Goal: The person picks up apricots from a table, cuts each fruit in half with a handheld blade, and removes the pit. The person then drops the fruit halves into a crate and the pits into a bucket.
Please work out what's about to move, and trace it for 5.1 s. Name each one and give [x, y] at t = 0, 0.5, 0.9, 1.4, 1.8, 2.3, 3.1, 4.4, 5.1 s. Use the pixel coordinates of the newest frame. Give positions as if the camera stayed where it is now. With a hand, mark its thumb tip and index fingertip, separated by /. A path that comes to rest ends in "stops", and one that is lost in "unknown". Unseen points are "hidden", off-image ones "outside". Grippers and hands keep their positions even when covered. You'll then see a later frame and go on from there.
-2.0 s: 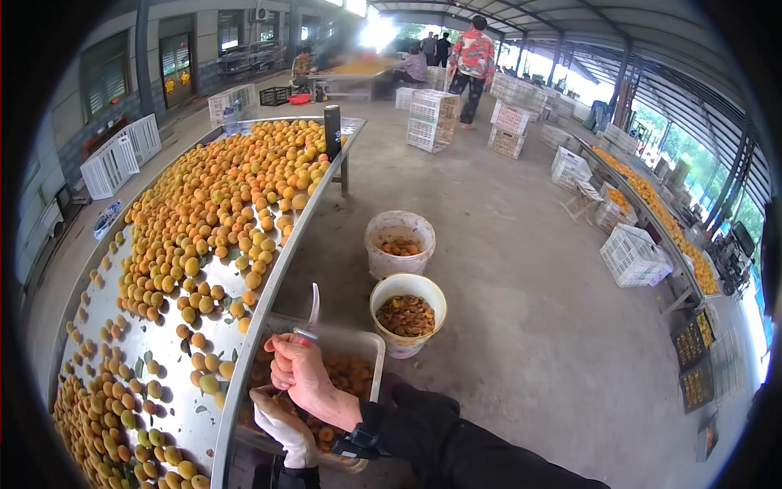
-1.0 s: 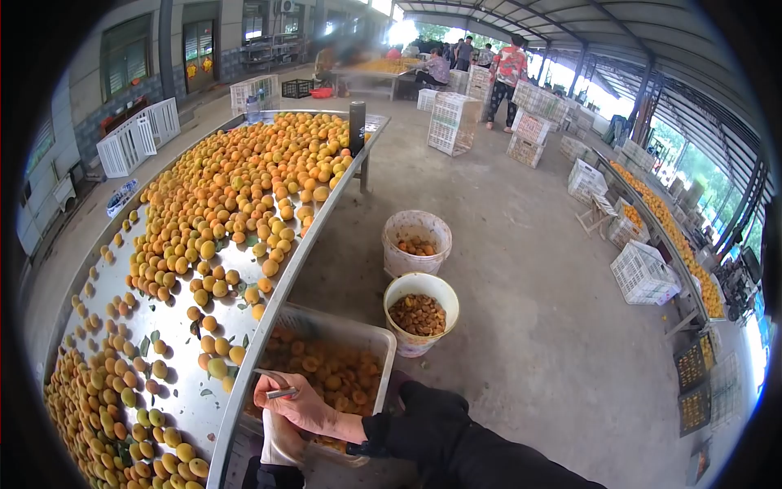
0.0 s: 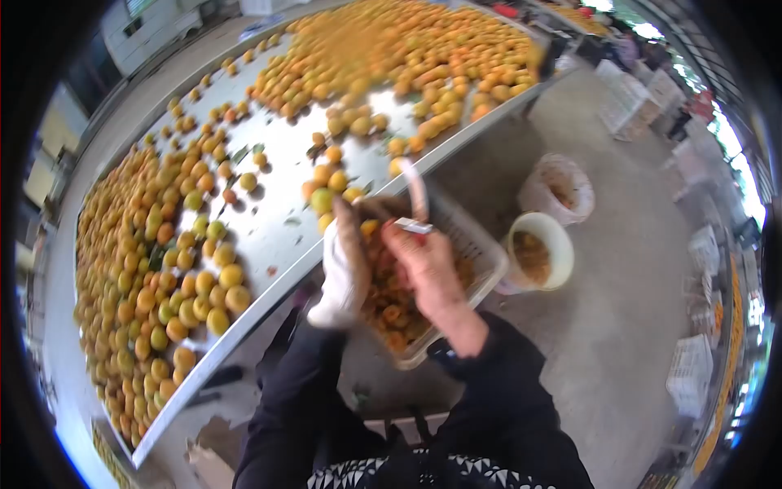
red-handled curved knife: [414, 227] [426, 230] [439, 227] [444, 229] [476, 216] [509, 247] [493, 237] [502, 244] [409, 280]
yellow-orange apricot: [370, 229] [359, 223] [349, 218] [393, 229] [356, 227] [403, 259] [403, 260] [419, 275] [396, 242]
left hand: [334, 199]/[386, 216] [374, 219]/[399, 227] [312, 193]/[356, 204] [356, 204]/[416, 217] [306, 199]/[366, 209] [385, 228]/[409, 237] [371, 228]/[406, 241] [426, 263]/[416, 246] [380, 213]/[408, 237]
right hand: [389, 221]/[383, 228] [395, 222]/[380, 225] [417, 216]/[406, 239] [404, 225]/[398, 230] [448, 195]/[436, 215] [487, 210]/[456, 227] [454, 216]/[441, 228] [488, 214]/[474, 240] [396, 274]/[403, 258]

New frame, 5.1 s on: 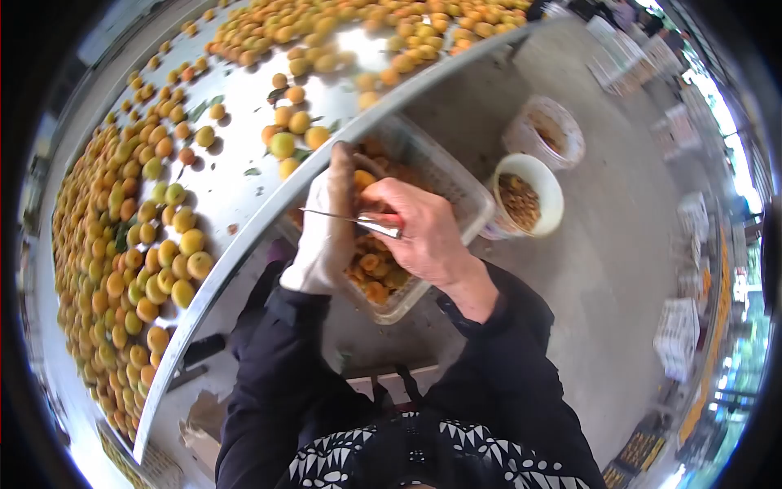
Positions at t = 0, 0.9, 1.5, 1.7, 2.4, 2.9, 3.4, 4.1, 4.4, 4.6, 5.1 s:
red-handled curved knife: [381, 226] [571, 164] [422, 153] [405, 155] [385, 161] [236, 288] outside [450, 488] [416, 469] [404, 488] outside
orange apricot with a red blush: hidden hidden hidden hidden hidden [215, 340] outside outside outside outside outside
left hand: [341, 148]/[378, 176] [333, 190]/[333, 182] [208, 247]/[206, 239] [146, 214]/[141, 207] [152, 146]/[152, 141] [236, 358]/[187, 309] outside/[408, 488] outside outside outside outside
right hand: [366, 220]/[372, 200] [547, 163]/[546, 165] [399, 180]/[397, 172] [383, 181]/[381, 175] [364, 184]/[366, 179] [226, 329]/[225, 296] outside outside [412, 484]/[401, 460] outside/[395, 477] outside

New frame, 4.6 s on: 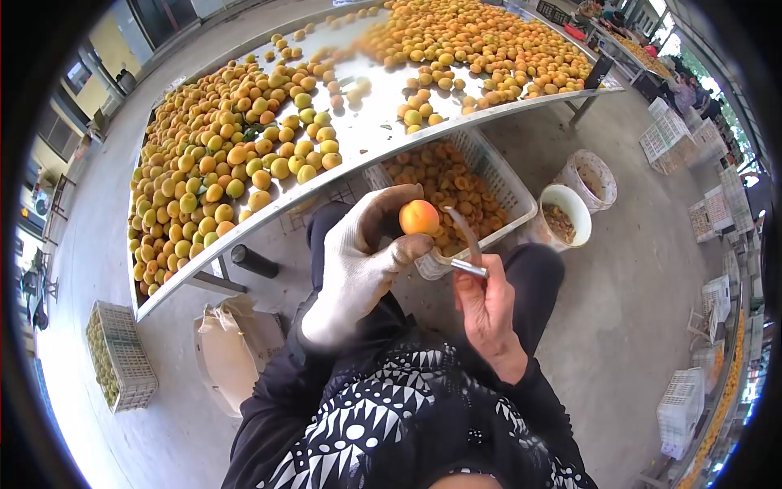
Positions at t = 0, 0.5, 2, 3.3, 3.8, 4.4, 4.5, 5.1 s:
red-handled curved knife: [469, 269] [454, 264] [431, 233] [421, 229] [421, 221] [429, 215] [427, 214] [430, 204]
orange apricot with a red blush: [419, 219] [420, 215] [404, 198] [397, 186] [398, 183] [406, 176] [405, 177] [410, 165]
left hand: [436, 243]/[417, 193] [434, 243]/[412, 189] [384, 181]/[412, 192] [387, 174]/[399, 179] [384, 166]/[404, 184] [391, 162]/[410, 180] [387, 160]/[406, 179] [395, 147]/[413, 163]
right hand: [457, 274]/[462, 265] [437, 269]/[452, 259] [424, 240]/[443, 236] [418, 238]/[432, 236] [423, 234]/[434, 234] [427, 230]/[437, 227] [426, 230]/[436, 226] [434, 224]/[441, 216]

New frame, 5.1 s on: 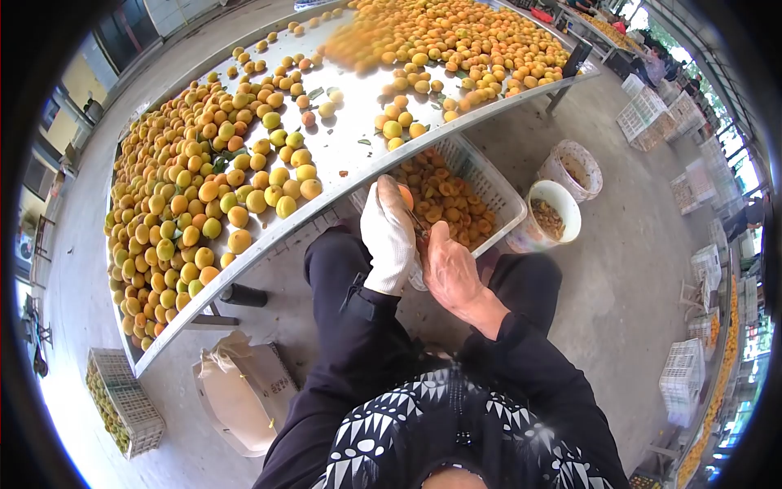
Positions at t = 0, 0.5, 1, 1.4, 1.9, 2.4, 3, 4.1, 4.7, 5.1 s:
red-handled curved knife: [425, 233] [450, 238] [472, 243] [504, 149] [482, 140] [479, 139] [507, 141] [561, 144] [568, 163] [572, 168]
orange apricot with a red blush: [402, 198] [418, 202] [433, 172] [445, 162] [457, 151] [468, 141] [448, 134] hidden hidden hidden
left hand: [384, 181]/[404, 194] [392, 188]/[411, 203] [427, 142]/[440, 168] [515, 144]/[495, 150] [472, 129]/[476, 142] [457, 123]/[471, 137] [433, 112]/[455, 125] [434, 177]/[427, 184] [428, 186]/[426, 180] [427, 201]/[426, 196]
right hand: [431, 254]/[438, 246] [444, 245]/[448, 236] [469, 247]/[478, 244] [502, 140]/[484, 155] [473, 138]/[479, 146] [476, 137]/[485, 146] [499, 140]/[501, 145] [552, 135]/[553, 153] [559, 157]/[558, 167] [564, 166]/[560, 168]

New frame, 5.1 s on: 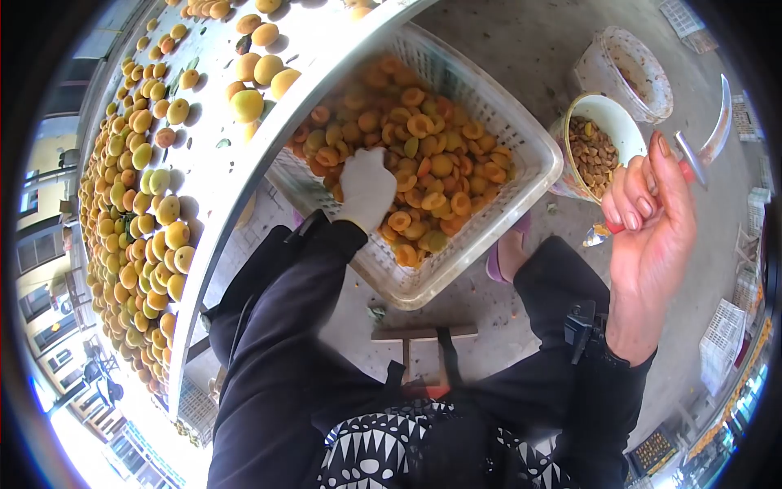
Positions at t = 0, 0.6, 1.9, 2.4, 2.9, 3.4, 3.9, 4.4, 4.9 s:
red-handled curved knife: [688, 163] [678, 167] [661, 127] [670, 140] [668, 149] [644, 129] [566, 83] [578, 99] [600, 116]
white plastic crate of apricot halves: [413, 161] [413, 161] [413, 161] [413, 161] [413, 161] [410, 176] [368, 209] [438, 170] [438, 170]
left hand: [379, 167]/[381, 154] [412, 137]/[403, 134] [377, 174]/[370, 164] [418, 190]/[408, 164] [429, 242]/[436, 213] [396, 300]/[396, 292] [387, 343]/[382, 326] [473, 194]/[478, 190] [462, 181]/[466, 175]
right hand: [665, 143]/[654, 149] [654, 145]/[641, 165] [628, 116]/[614, 129] [636, 135]/[624, 140] [633, 149]/[620, 153] [605, 131]/[589, 135] [505, 93]/[486, 100] [549, 108]/[549, 119] [579, 131]/[575, 142]

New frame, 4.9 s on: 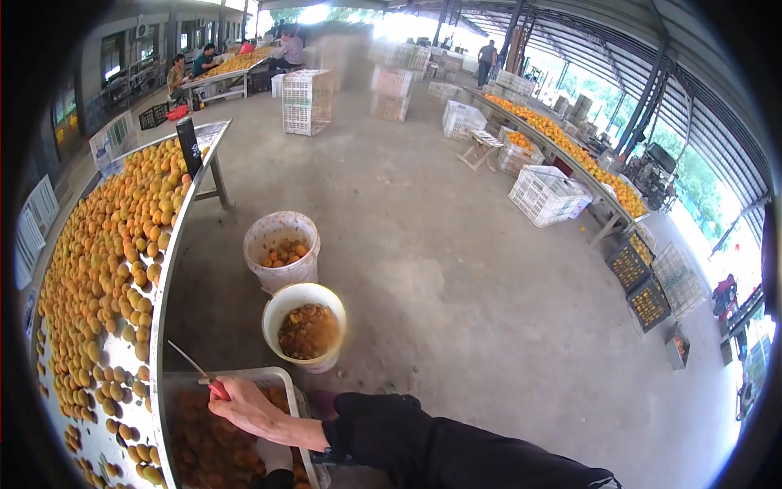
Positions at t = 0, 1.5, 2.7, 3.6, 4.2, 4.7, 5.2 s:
red-handled curved knife: [215, 386] [186, 427] [186, 458] [186, 450] [187, 445] [187, 457] [188, 452]
cut apricot half: hidden [191, 459] hidden hidden hidden hidden [199, 483]
left hand: [272, 428]/[271, 423] [214, 468]/[180, 440] [209, 486]/[187, 472] outside/[194, 483] [219, 484]/[187, 468] outside/[190, 487] [212, 486]/[188, 477]
right hand: [213, 403]/[222, 403] [190, 444]/[197, 450] [194, 486]/[200, 483] [203, 488]/[206, 483] [190, 477]/[198, 475] [192, 487]/[197, 483] [197, 477]/[199, 474]

